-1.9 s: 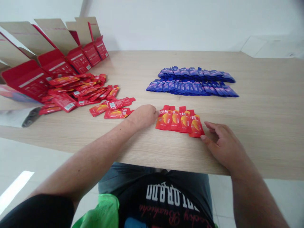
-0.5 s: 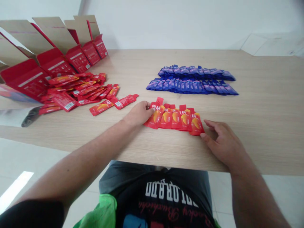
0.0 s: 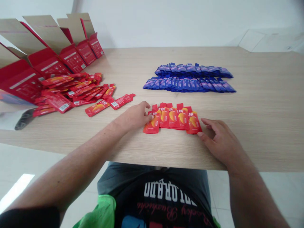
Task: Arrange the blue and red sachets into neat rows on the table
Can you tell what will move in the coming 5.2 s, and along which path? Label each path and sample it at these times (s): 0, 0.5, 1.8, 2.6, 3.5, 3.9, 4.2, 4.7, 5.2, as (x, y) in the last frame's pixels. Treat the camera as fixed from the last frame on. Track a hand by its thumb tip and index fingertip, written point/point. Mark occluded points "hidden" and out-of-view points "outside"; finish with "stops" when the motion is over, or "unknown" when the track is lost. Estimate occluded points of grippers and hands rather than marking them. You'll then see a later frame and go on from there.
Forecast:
red mango sachet: (123, 101) (123, 101) (137, 110) (144, 115) (144, 116) stops
red mango sachet: (98, 108) (98, 108) (98, 108) (98, 108) (98, 108) (99, 106) (100, 106) (117, 119) (135, 114)
left hand: (151, 117)/(149, 109) (153, 129)/(155, 117) (142, 103)/(142, 107) (141, 105)/(140, 108) (141, 110)/(140, 109) (110, 99)/(109, 101) (95, 108)/(95, 106) (115, 114)/(113, 117) (132, 112)/(128, 118)

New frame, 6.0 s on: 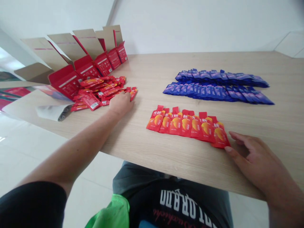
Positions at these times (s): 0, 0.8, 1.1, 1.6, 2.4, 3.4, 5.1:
red mango sachet: (133, 94) (148, 107) (155, 113) (145, 117) stops
red mango sachet: hidden (127, 95) (127, 95) (127, 95) (127, 91) (136, 96) (136, 115)

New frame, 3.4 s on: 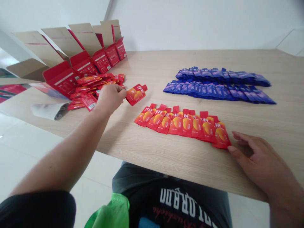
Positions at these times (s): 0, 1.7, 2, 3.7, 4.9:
red mango sachet: (136, 94) (134, 114) stops
red mango sachet: hidden (115, 90) (114, 88) (128, 113) (128, 113)
red mango sachet: hidden hidden hidden (119, 89) (124, 110)
left hand: (123, 93)/(124, 99) (112, 95)/(112, 95) (106, 88)/(108, 90) (118, 92)/(111, 88) (126, 112)/(127, 109)

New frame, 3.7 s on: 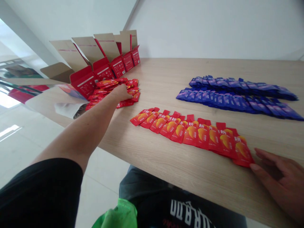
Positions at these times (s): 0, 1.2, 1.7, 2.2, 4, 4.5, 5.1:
row of red sachets: (192, 132) (192, 132) (192, 132) (192, 132) (192, 132) (192, 132) (179, 129)
red mango sachet: (133, 92) (138, 114) (136, 115) (136, 115) (136, 115) (136, 115) (140, 114)
red mango sachet: hidden (134, 98) (136, 95) (138, 99) (131, 111) (131, 111) (135, 112)
red mango sachet: hidden hidden hidden hidden (127, 98) (126, 109) (133, 109)
left hand: (132, 96)/(125, 92) (140, 116)/(140, 113) (140, 98)/(132, 94) (138, 104)/(133, 98) (117, 100)/(117, 100) (121, 110)/(119, 112) (139, 120)/(138, 106)

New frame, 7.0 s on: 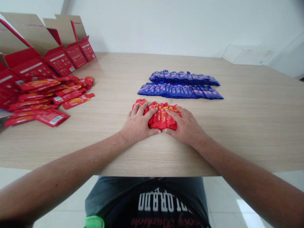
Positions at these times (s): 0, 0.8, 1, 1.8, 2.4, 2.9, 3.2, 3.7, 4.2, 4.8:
row of red sachets: (159, 117) (161, 107) (160, 106) (159, 106) (158, 106) (159, 105) (157, 106) (155, 107) (159, 107) (162, 107)
left hand: (160, 133)/(156, 109) (159, 119)/(157, 102) (158, 118)/(156, 102) (150, 113)/(149, 102) (146, 118)/(148, 106) (147, 115)/(145, 111) (146, 115)/(143, 97) (134, 117)/(134, 97) (139, 111)/(140, 103) (140, 112)/(141, 99)
right hand: (164, 130)/(168, 110) (165, 118)/(170, 101) (165, 118)/(171, 100) (167, 117)/(174, 100) (169, 117)/(175, 100) (169, 116)/(175, 100) (169, 116)/(175, 100) (171, 116)/(178, 100) (172, 114)/(178, 99) (176, 112)/(180, 97)

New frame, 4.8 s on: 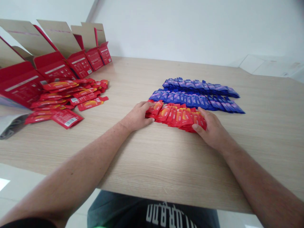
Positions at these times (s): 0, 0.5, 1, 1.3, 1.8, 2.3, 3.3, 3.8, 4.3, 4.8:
row of red sachets: (176, 117) (172, 117) (171, 118) (172, 118) (175, 118) (175, 116) (173, 115) (167, 114) stops
left hand: (153, 119)/(155, 106) (151, 118)/(152, 107) (151, 119)/(151, 108) (153, 119)/(153, 110) (154, 122)/(154, 104) (141, 114)/(142, 101) (143, 114)/(140, 100) (143, 113)/(141, 101) (143, 115)/(143, 102) (144, 116)/(145, 105)
right hand: (193, 124)/(198, 108) (166, 101)/(164, 98) (162, 107)/(159, 105) (163, 107)/(159, 105) (172, 103)/(168, 99) (223, 128)/(220, 121) (199, 135)/(202, 118) (187, 127)/(187, 120) (181, 127)/(190, 123) (182, 128)/(189, 123)

